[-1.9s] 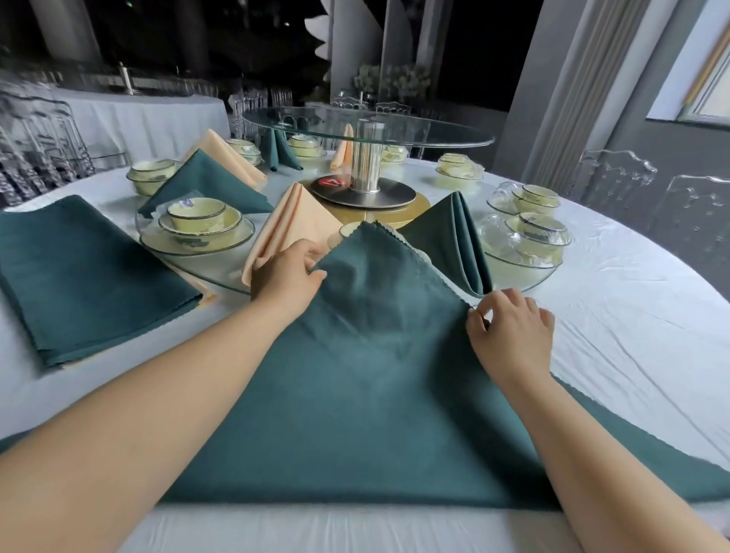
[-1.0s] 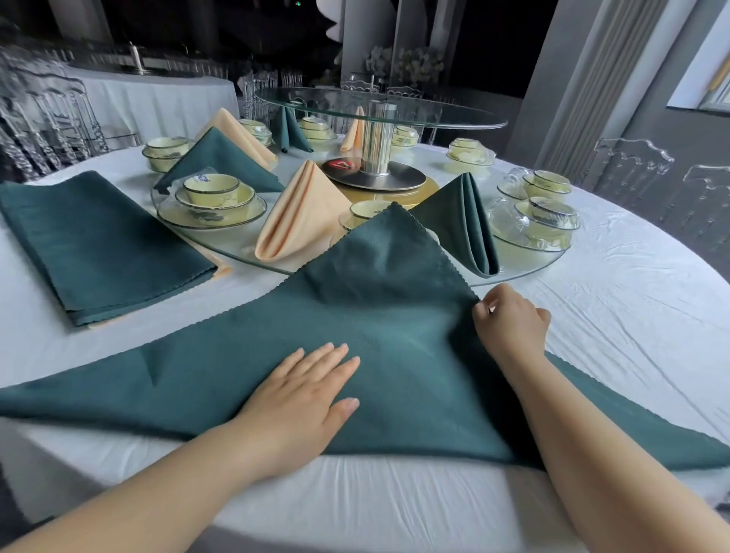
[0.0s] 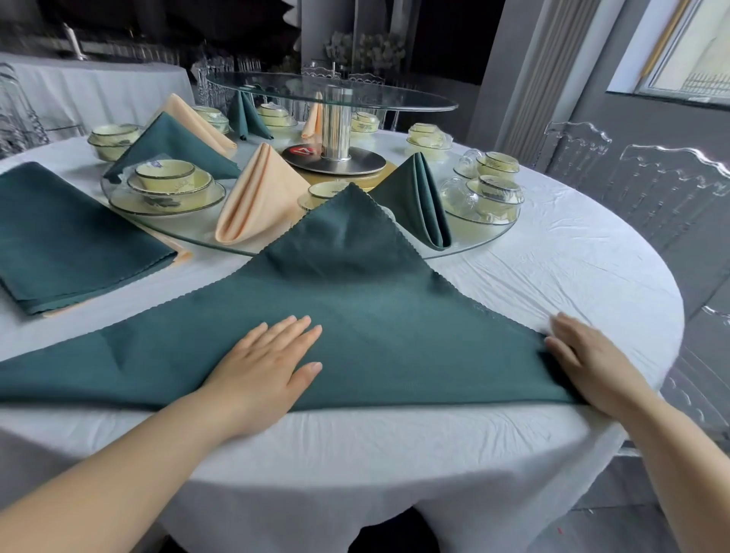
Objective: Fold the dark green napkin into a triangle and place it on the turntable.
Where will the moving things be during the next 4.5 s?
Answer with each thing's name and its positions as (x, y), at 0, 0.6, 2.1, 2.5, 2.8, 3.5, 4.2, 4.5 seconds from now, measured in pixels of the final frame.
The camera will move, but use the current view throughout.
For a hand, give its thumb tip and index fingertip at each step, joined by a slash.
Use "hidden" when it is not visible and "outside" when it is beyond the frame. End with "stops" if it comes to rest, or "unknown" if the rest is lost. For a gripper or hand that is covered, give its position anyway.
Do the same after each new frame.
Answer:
dark green cloth napkin: (336, 314) (334, 311) (278, 373) (275, 373) (283, 368) (290, 377) (272, 377) (282, 380)
left hand: (313, 372)/(329, 307) (306, 374)/(294, 392) (371, 417)/(386, 333) (391, 413)/(382, 338) (394, 422)/(380, 340) (256, 495)/(260, 420) outside outside/(54, 308)
right hand: (531, 327)/(539, 315) (608, 402)/(584, 384) (365, 254)/(376, 229) (409, 324)/(400, 305) (400, 369)/(397, 323) (368, 373)/(363, 372) (373, 382)/(362, 384) (395, 338)/(385, 331)

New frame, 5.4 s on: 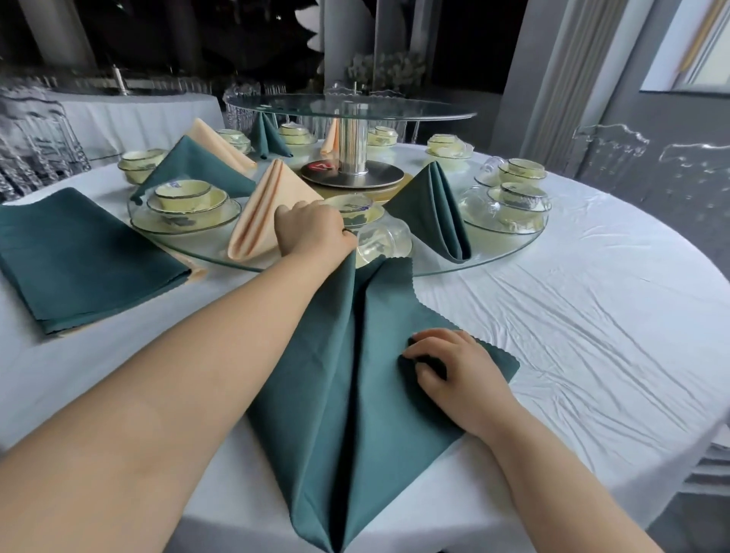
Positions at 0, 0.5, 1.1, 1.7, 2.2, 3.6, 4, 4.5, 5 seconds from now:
dark green cloth napkin: (365, 388) (366, 388) (359, 385) (363, 376) (359, 380) (354, 364) (343, 379) (354, 370) (353, 374)
left hand: (346, 223)/(335, 231) (357, 234)/(361, 236) (338, 422)/(300, 421) (361, 368)/(335, 403) (293, 317)/(290, 301) (284, 335)/(262, 300) (341, 481)/(365, 367) (348, 495)/(367, 372) (294, 488)/(348, 429)
right hand: (415, 356)/(395, 345) (403, 364)/(390, 352) (408, 364)/(393, 349) (408, 364)/(396, 346) (334, 371)/(327, 340) (335, 362)/(338, 320) (376, 338)/(371, 318) (468, 347)/(471, 322) (450, 438)/(442, 405)

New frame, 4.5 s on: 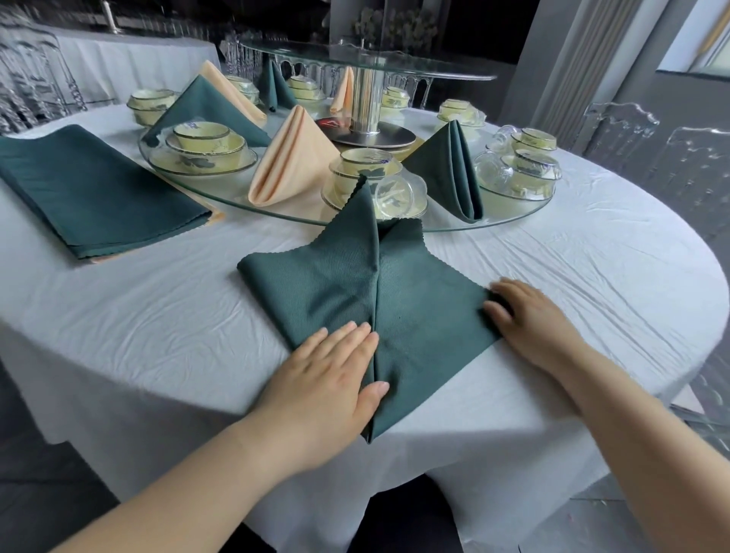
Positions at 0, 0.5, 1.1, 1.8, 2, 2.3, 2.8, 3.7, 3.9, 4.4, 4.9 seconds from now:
dark green cloth napkin: (374, 308) (377, 307) (377, 282) (396, 310) (384, 340) (377, 340) (374, 326) (366, 295) (364, 297) (360, 322) (363, 326)
left hand: (380, 395)/(389, 307) (325, 396)/(370, 354) (331, 319)/(383, 305) outside/(403, 0) (372, 219)/(386, 218) (371, 239)/(383, 246) (350, 260)/(352, 261) (250, 271)/(263, 248) (239, 278)/(244, 263) (231, 276)/(246, 266) (373, 277)/(366, 247)
right hand: (477, 296)/(481, 275) (462, 365)/(453, 342) (445, 310)/(419, 301) (533, 60)/(536, 78) (443, 241)/(441, 252) (422, 262)/(419, 267) (420, 261)/(414, 264) (457, 279)/(454, 257) (472, 296)/(460, 280) (494, 300)/(480, 298) (488, 307)/(474, 303)

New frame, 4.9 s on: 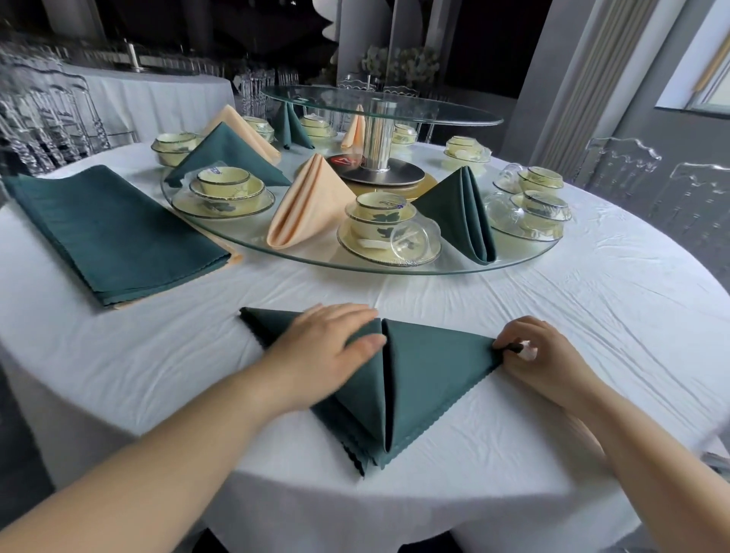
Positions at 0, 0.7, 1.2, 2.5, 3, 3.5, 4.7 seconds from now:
dark green cloth napkin: (382, 376) (381, 379) (379, 378) (382, 404) (365, 256) (347, 359) (390, 360)
left hand: (395, 334)/(384, 297) (401, 376)/(391, 322) (400, 366)/(392, 316) (313, 357)/(309, 345) (273, 250)/(284, 240) (299, 370)/(286, 367) (399, 283)/(402, 286)
right hand: (505, 355)/(493, 353) (427, 351)/(433, 311) (411, 331)/(416, 294) (420, 374)/(433, 365) (425, 283)/(432, 279) (363, 362)/(361, 344) (428, 378)/(400, 368)

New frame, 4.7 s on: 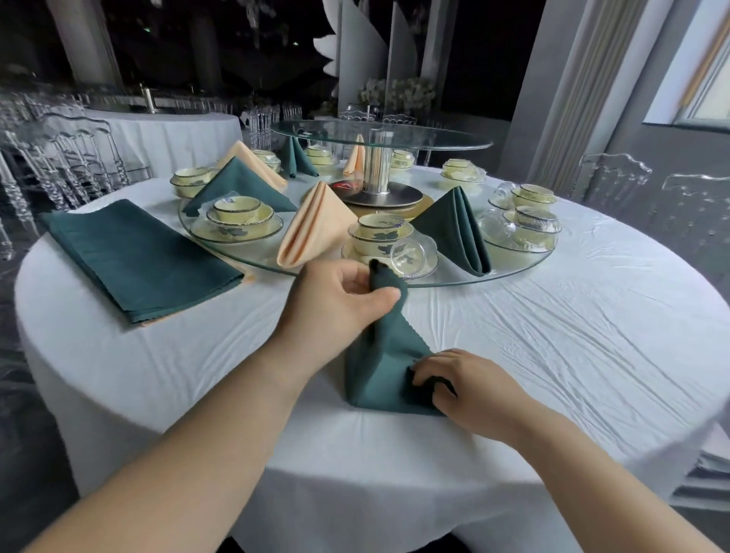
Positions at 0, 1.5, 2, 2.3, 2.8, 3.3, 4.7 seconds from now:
dark green cloth napkin: (390, 359) (405, 356) (425, 381) (411, 379) (425, 368) (409, 358) (456, 365)
left hand: (395, 289)/(397, 291) (455, 388)/(469, 366) (435, 368)/(435, 334) (390, 321)/(389, 296) (404, 387)/(424, 359) (367, 407)/(390, 398) (444, 331)/(460, 321)
right hand: (428, 378)/(401, 371) (491, 372)/(454, 344) (479, 389)/(447, 380) (479, 387)/(446, 378) (494, 368)/(474, 344) (416, 408)/(424, 405) (421, 290)/(445, 297)

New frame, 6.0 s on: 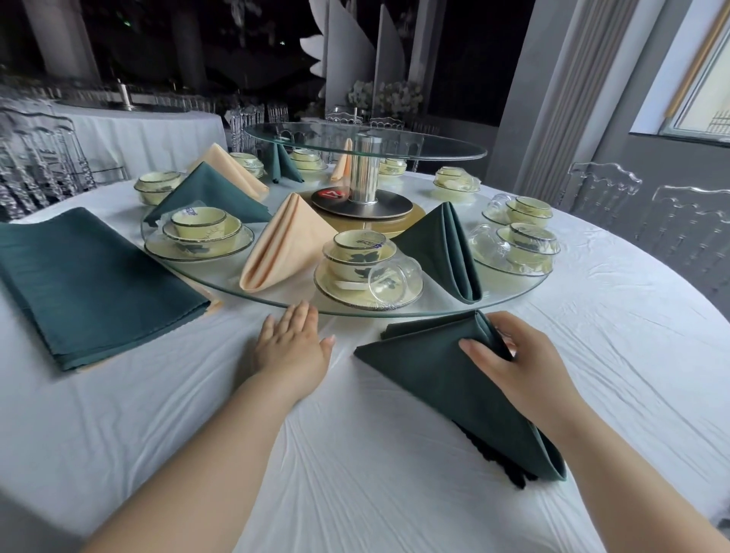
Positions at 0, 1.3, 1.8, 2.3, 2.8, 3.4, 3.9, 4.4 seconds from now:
dark green cloth napkin: (468, 382) (463, 374) (460, 375) (461, 374) (508, 341) (408, 255) (395, 252) (391, 245)
round glass turntable: (355, 228) (355, 232) (354, 230) (353, 231) (354, 233) (339, 231) stops
left hand: (329, 324)/(311, 292) (307, 324)/(304, 289) (328, 311)/(329, 285) (349, 331)/(352, 297) (320, 314)/(316, 293) (352, 334)/(348, 296) stops
right hand: (460, 337)/(463, 335) (454, 324)/(459, 325) (457, 335)/(467, 323) (461, 338)/(465, 335) (523, 303)/(524, 312) (428, 220)/(426, 222) (394, 270)/(421, 247) (394, 275)/(430, 252)

